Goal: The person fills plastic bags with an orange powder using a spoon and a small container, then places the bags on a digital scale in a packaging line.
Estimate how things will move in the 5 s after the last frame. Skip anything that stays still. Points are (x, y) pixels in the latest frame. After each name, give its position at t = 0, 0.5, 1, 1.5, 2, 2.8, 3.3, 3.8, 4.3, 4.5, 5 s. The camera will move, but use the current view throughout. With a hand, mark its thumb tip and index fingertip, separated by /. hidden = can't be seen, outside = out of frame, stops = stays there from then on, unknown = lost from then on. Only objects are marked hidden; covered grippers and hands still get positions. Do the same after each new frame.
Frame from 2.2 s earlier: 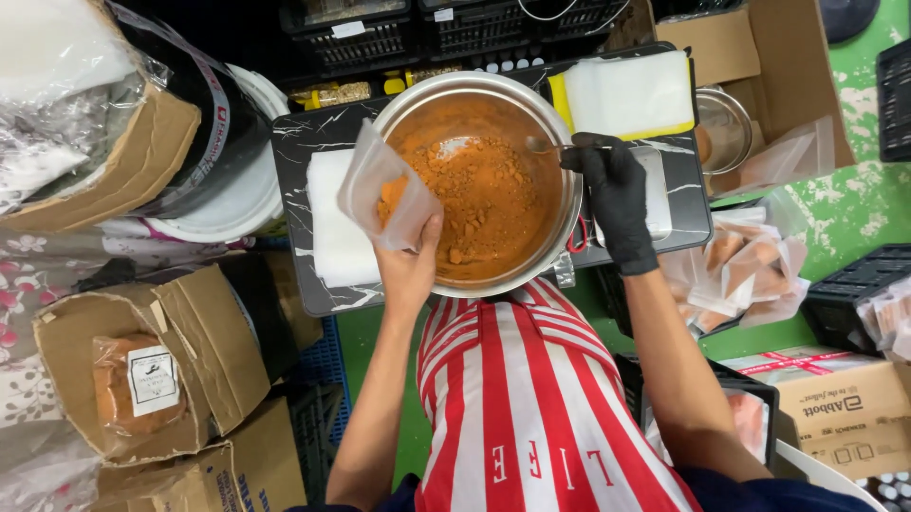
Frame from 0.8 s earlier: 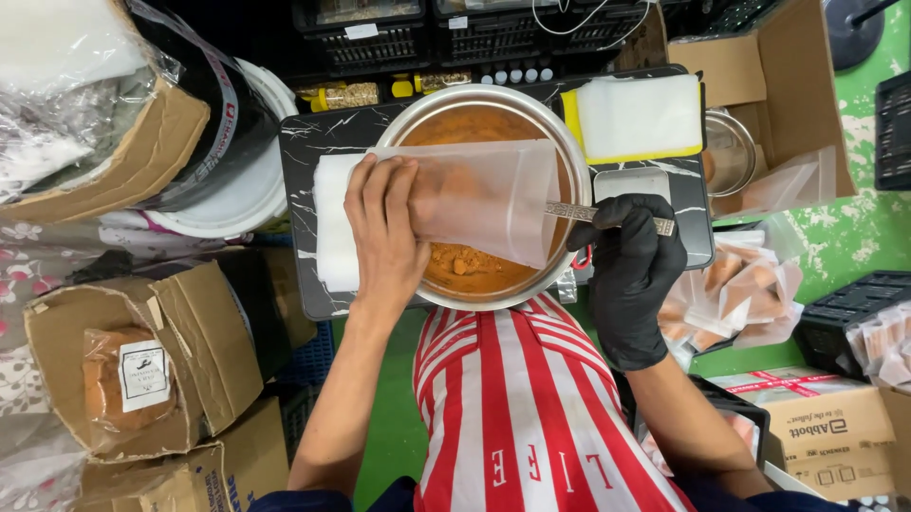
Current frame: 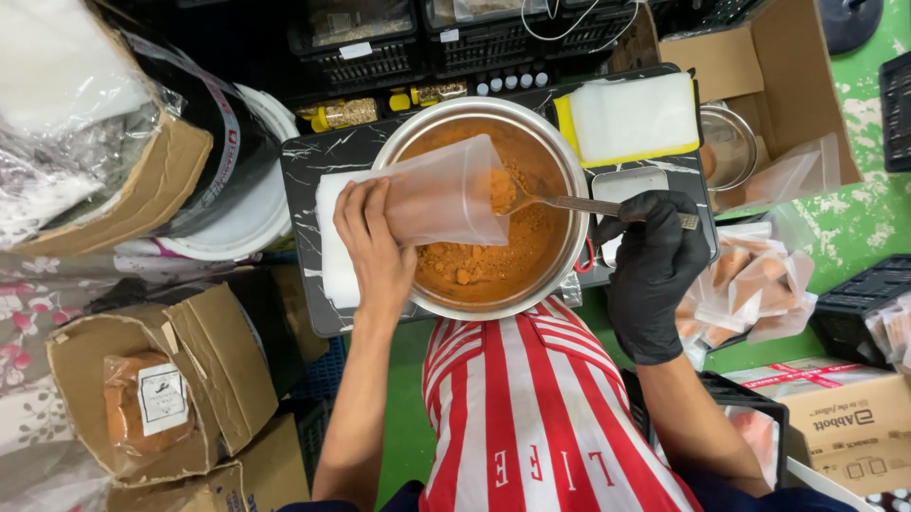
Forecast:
translucent plastic bag of orange powder: (438, 195) (401, 208) (605, 221) (685, 207) (693, 207) (693, 207) (689, 223) (456, 293) (320, 263) (335, 243) (365, 210)
metal spoon: (588, 206) (533, 212) (702, 175) (772, 218) (771, 202) (786, 217) (767, 225) (523, 198) (487, 190) (498, 188) (506, 186)
left hand: (385, 234)/(386, 179) (411, 239)/(380, 202) (621, 244)/(598, 201) (657, 251)/(641, 200) (651, 262)/(642, 238) (665, 273)/(667, 167) (676, 258)/(722, 195) (509, 323)/(452, 237) (368, 272)/(287, 220) (380, 256)/(307, 203) (394, 228)/(372, 167)
right hand: (669, 201)/(627, 214) (542, 217)/(534, 208) (802, 203)/(776, 187) (881, 251)/(854, 235) (884, 236)/(859, 217) (896, 258)/(866, 240) (865, 265)/(841, 251) (569, 199)/(550, 191) (519, 187)/(501, 182) (532, 185)/(515, 179) (543, 174)/(516, 170)

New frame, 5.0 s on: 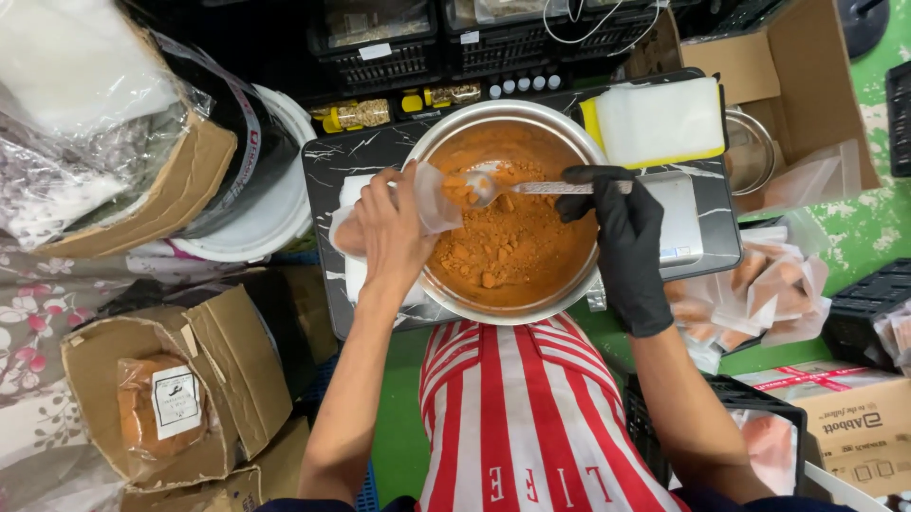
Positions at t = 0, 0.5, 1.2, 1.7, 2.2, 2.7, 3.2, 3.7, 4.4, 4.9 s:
translucent plastic bag of orange powder: (403, 210) (465, 174) (724, 170) (720, 207) (718, 209) (718, 209) (718, 209) (761, 233) (687, 297) (581, 336)
metal spoon: (545, 188) (627, 173) (574, 234) stops
left hand: (430, 229)/(414, 167) (497, 194)/(437, 141) (754, 202)/(734, 121) (720, 254)/(714, 165) (690, 250)/(685, 182) (698, 247)/(686, 184) (727, 250)/(700, 235) (742, 223)/(711, 225) (717, 299)/(687, 290) (534, 336)/(531, 365)
right hand: (604, 177)/(573, 172) (711, 186)/(673, 174) (700, 268)/(683, 253) (818, 257)/(782, 246) (820, 249)/(783, 239) (828, 247)/(790, 239) (818, 244)/(781, 236) (807, 229)/(832, 182) (701, 260)/(734, 231) (599, 306)/(623, 283)

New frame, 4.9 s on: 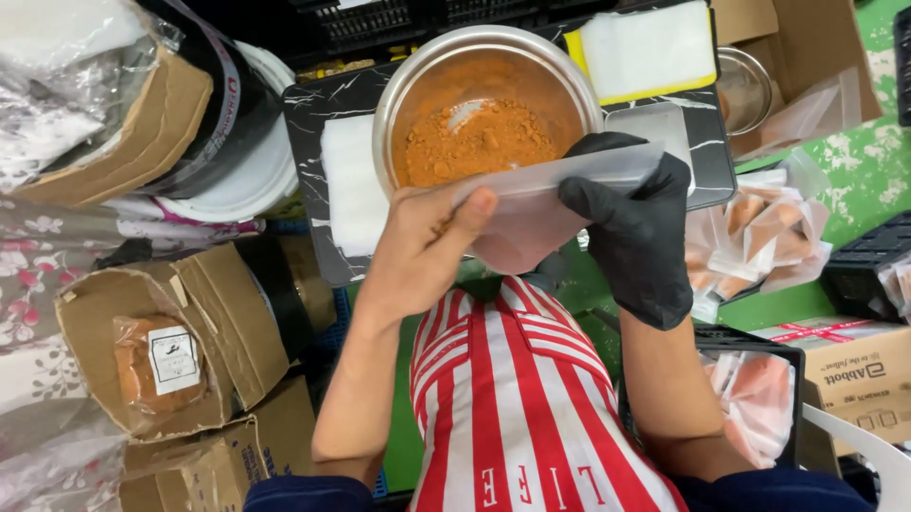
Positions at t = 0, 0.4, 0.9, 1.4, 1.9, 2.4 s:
translucent plastic bag of orange powder: (538, 206) (438, 248) (490, 271) (639, 249) (817, 252) (771, 155)
left hand: (484, 197)/(488, 238) (396, 238)/(380, 283) (465, 253)/(449, 289) (601, 213)/(602, 246) (811, 191)/(808, 149) (814, 131)/(811, 121)
right hand: (560, 182)/(583, 156) (533, 190)/(584, 121) (488, 232)/(487, 186) (751, 234)/(718, 189) (842, 257)/(844, 278) (749, 159)/(743, 174)

